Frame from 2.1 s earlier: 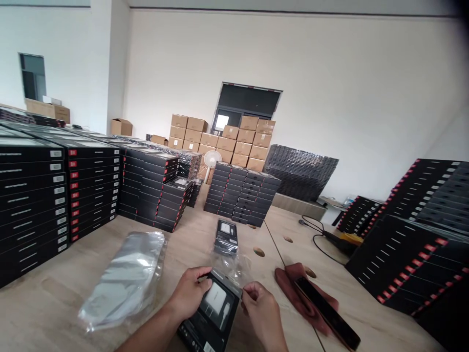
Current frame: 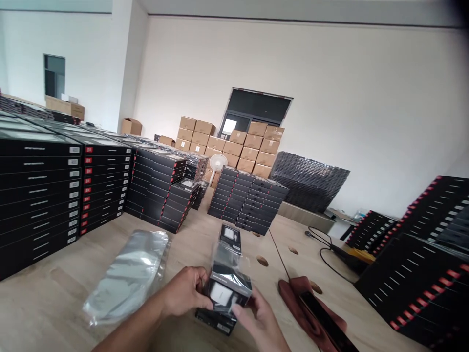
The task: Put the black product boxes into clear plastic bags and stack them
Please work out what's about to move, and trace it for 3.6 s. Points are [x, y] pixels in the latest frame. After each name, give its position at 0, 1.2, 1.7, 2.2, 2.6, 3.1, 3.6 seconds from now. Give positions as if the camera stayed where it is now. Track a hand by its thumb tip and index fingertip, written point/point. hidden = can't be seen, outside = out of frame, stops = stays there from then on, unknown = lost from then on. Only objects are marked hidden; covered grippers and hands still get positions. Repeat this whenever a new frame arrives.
black product box: [224, 298] [259, 303] [229, 258] [241, 237] [241, 238] [239, 234] [239, 234]
clear plastic bag: [230, 274] [247, 312] [227, 273] [242, 251] [243, 251] [239, 243] [239, 243]
left hand: [212, 308]/[210, 292] [211, 348]/[211, 331] [218, 284]/[218, 265] [232, 246]/[225, 243] [231, 246]/[219, 241] [136, 240]/[126, 242] [134, 245]/[133, 253]

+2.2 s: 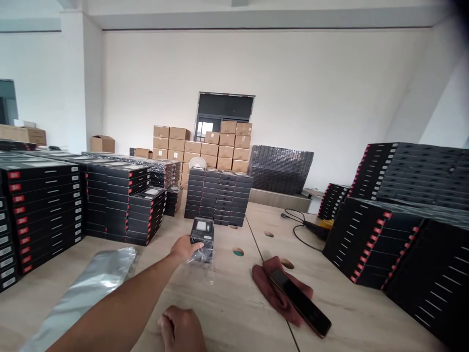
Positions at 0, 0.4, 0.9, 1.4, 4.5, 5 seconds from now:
black product box: [149, 195] [149, 195] [149, 195] [149, 195] [182, 242] [203, 292]
clear plastic bag: hidden hidden [91, 294] [88, 293] hidden [204, 271]
left hand: [202, 242]/[198, 242] [201, 243]/[192, 241] [94, 261]/[82, 266] [87, 266]/[86, 275] [174, 258]/[189, 241] [196, 278]/[194, 257]
right hand: [168, 319]/[159, 328] [167, 316]/[159, 326] [162, 305]/[163, 324] unknown

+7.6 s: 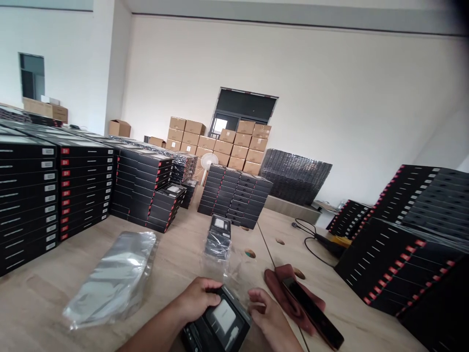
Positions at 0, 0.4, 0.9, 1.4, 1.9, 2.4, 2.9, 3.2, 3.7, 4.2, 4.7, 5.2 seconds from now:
black product box: [218, 324] [216, 327] [215, 322] [216, 320] [218, 311] [217, 309] [226, 297] [223, 294] [222, 293] [226, 295] [225, 297] [234, 297]
clear plastic bag: [242, 284] [240, 283] [241, 284] [239, 279] [236, 271] [233, 268] [239, 262] [234, 260] [229, 263] [231, 269] [228, 285] [235, 291]
left hand: [220, 301]/[227, 287] [218, 306]/[224, 290] [219, 301]/[227, 294] [218, 300]/[226, 290] [220, 285]/[223, 272] [217, 284]/[225, 278] [222, 273]/[220, 260] [214, 284]/[213, 271] [212, 294]/[210, 280] [213, 305]/[209, 287] [212, 312]/[213, 291] [220, 314]/[219, 299]
right hand: [251, 307]/[247, 295] [248, 298]/[246, 303] [251, 293]/[256, 303] [249, 297]/[252, 304] [250, 299]/[249, 304] [246, 292]/[247, 298] [253, 283]/[254, 284] [239, 294]/[237, 280] [233, 304]/[232, 285] [231, 305]/[230, 280] [224, 312]/[224, 291] [248, 282]/[245, 273]

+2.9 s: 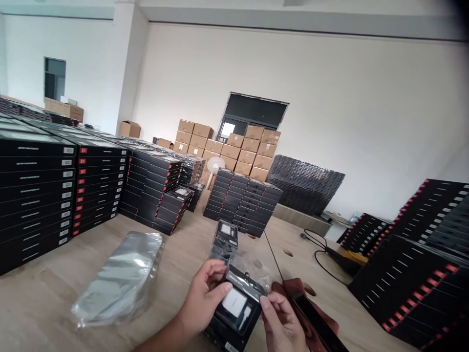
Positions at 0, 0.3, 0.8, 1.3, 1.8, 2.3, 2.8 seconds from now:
black product box: [233, 309] [230, 306] [229, 304] [232, 307] [232, 309] [241, 309] [260, 313]
clear plastic bag: [248, 273] [242, 270] [237, 273] [239, 280] [235, 296] [243, 303] [255, 317]
left hand: [230, 284]/[228, 269] [221, 294]/[220, 280] [219, 305]/[217, 289] [219, 316]/[215, 297] [217, 323]/[218, 301] [227, 326]/[225, 310] [230, 328]/[225, 318]
right hand: [262, 297]/[263, 298] [247, 308]/[245, 292] [241, 317]/[239, 296] [238, 318]/[237, 291] [231, 325]/[231, 302] [257, 295]/[253, 285] [279, 293]/[269, 286]

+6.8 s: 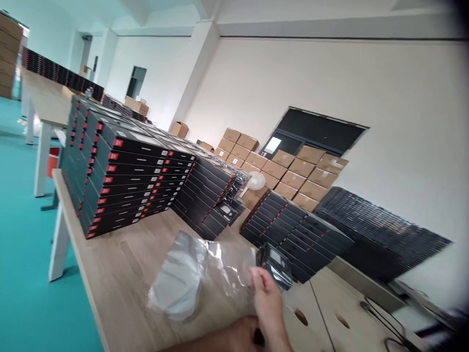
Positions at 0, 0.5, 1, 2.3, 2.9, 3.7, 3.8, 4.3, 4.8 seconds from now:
clear plastic bag: [229, 269] outside outside [280, 346] outside [278, 341] [280, 343] [287, 343] [286, 341]
right hand: [252, 268]/[248, 271] outside outside outside outside outside outside outside outside

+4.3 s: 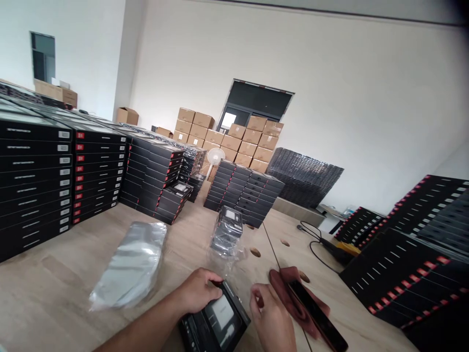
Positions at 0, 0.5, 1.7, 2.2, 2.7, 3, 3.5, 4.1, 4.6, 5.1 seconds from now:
black product box: [216, 319] [216, 317] [219, 305] [226, 296] [227, 302] [230, 299] [230, 299] [269, 288] [265, 295] [222, 241]
clear plastic bag: [238, 274] [238, 272] [237, 265] [239, 263] [237, 267] [238, 273] [232, 290] [264, 292] [254, 308] [222, 258]
left hand: [220, 293]/[223, 281] [221, 293]/[222, 280] [219, 270]/[222, 265] [226, 277]/[225, 264] [217, 295]/[216, 278] [215, 305]/[214, 285] [204, 324]/[207, 304] [219, 309]/[216, 297] [227, 330]/[230, 300] [224, 274]/[222, 258]
right hand: [252, 291]/[250, 293] [250, 292]/[250, 293] [247, 290]/[249, 295] [244, 294]/[245, 277] [227, 318]/[226, 292] [243, 302]/[244, 296] [239, 302]/[236, 286] [279, 282]/[275, 273] [278, 281]/[271, 276] [225, 294]/[226, 316]

